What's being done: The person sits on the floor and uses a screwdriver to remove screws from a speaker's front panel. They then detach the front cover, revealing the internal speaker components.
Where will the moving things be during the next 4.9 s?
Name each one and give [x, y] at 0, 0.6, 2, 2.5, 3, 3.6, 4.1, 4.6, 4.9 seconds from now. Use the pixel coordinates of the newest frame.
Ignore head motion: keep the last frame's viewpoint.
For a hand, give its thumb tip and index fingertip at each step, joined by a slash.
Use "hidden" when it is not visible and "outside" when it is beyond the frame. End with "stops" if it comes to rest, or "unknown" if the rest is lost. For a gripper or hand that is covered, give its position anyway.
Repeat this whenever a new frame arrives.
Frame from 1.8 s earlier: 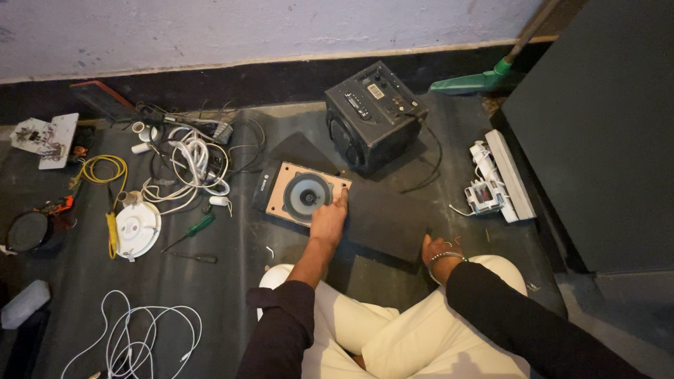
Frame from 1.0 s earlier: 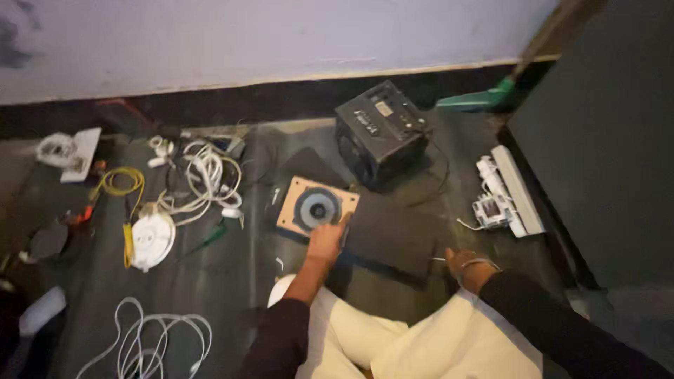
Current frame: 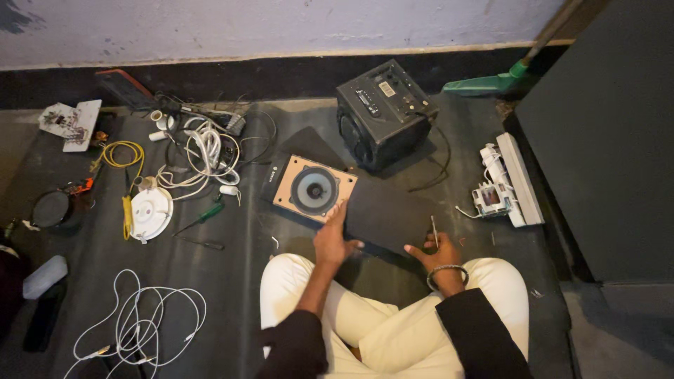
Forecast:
black speaker grille cover: [389, 218] [389, 214] [388, 213] [389, 214] [390, 212] [390, 209] [386, 204] stops
left hand: [359, 246]/[343, 198] [366, 246]/[340, 199] [366, 239]/[342, 215] [368, 238]/[337, 210] [367, 237]/[340, 208] [366, 235]/[338, 210] stops
right hand: [408, 251]/[430, 243] [404, 242]/[418, 237] [409, 241]/[428, 241] [408, 240]/[432, 231] [410, 238]/[429, 238] [410, 236]/[429, 230] [410, 235]/[428, 211] stops

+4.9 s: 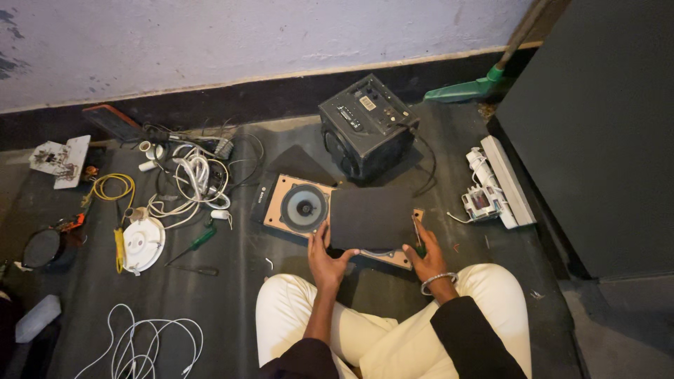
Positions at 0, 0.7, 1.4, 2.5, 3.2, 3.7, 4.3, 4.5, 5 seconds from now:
black speaker grille cover: [372, 218] [371, 217] [372, 217] [372, 219] [370, 241] [378, 233] stops
green-handled screwdriver: [419, 242] [420, 240] [410, 237] [421, 240] [433, 246] stops
left hand: [359, 252]/[324, 223] [350, 222]/[329, 217] [347, 209]/[328, 221] [338, 228]/[326, 218] [325, 244]/[327, 229] [345, 251]/[334, 233] [340, 248]/[339, 240] [335, 246]/[335, 242] [328, 246]/[334, 242]
right hand: [405, 248]/[414, 217] [406, 245]/[415, 217] [403, 247]/[414, 221] [402, 243]/[417, 222] [420, 235]/[432, 219] [410, 242]/[426, 223] stops

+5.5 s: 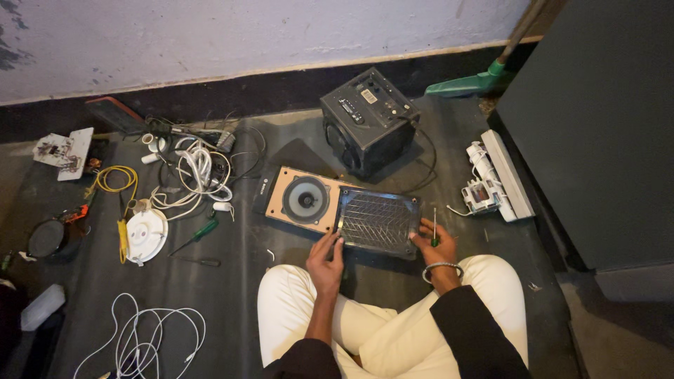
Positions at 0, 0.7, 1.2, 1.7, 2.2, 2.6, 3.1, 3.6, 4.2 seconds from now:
black speaker grille cover: [378, 221] [398, 193] [434, 195] [434, 203] [434, 212] stops
wooden two-driver speaker cabinet: [339, 208] [339, 208] [339, 208] [339, 208] [341, 212] [339, 218] [338, 220] [341, 220] [323, 213]
green-handled screwdriver: [434, 234] [452, 235] [471, 231] [458, 226] [421, 239] [422, 246] [419, 246] [417, 246] [399, 256]
left hand: [340, 240]/[336, 232] [325, 237]/[326, 232] [357, 248]/[354, 240] [380, 264]/[376, 238] [363, 248]/[351, 228] [356, 243]/[343, 226] [345, 239]/[307, 228] [343, 240]/[310, 236] [341, 239]/[314, 220]
right hand: [412, 236]/[420, 221] [424, 229]/[441, 217] [441, 223]/[461, 218] [435, 226]/[457, 208] [402, 243]/[424, 215] [405, 251]/[417, 225] [403, 251]/[409, 236] [405, 250]/[420, 231] [386, 254]/[390, 252]

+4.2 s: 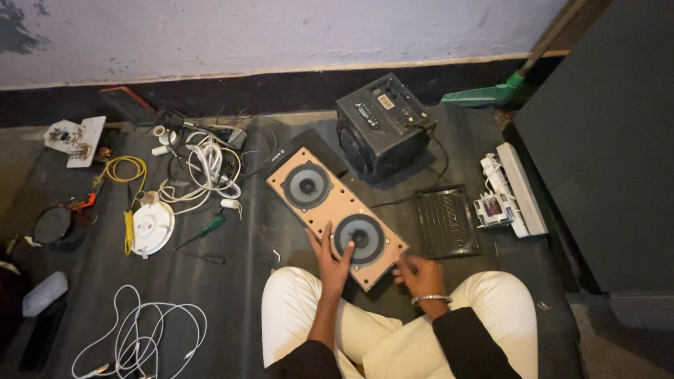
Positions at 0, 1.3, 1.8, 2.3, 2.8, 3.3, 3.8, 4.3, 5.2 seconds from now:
green-handled screwdriver: [409, 263] [422, 250] [414, 248] [415, 248] [414, 247] [414, 248] [413, 248] [408, 246] [418, 243]
left hand: [352, 243]/[325, 223] [370, 257]/[363, 242] [373, 258]/[366, 250] [364, 249]/[361, 246] [363, 248]/[360, 244] [371, 256]/[365, 248] [363, 248]/[362, 244] [367, 243]/[366, 237] [359, 253]/[364, 250]
right hand: [396, 261]/[400, 259] [409, 246]/[413, 226] [406, 248]/[412, 240] [407, 247]/[410, 240] [406, 247]/[409, 240] [406, 248]/[409, 240] [406, 248]/[408, 240] [402, 250]/[409, 241] [416, 241]/[425, 232]

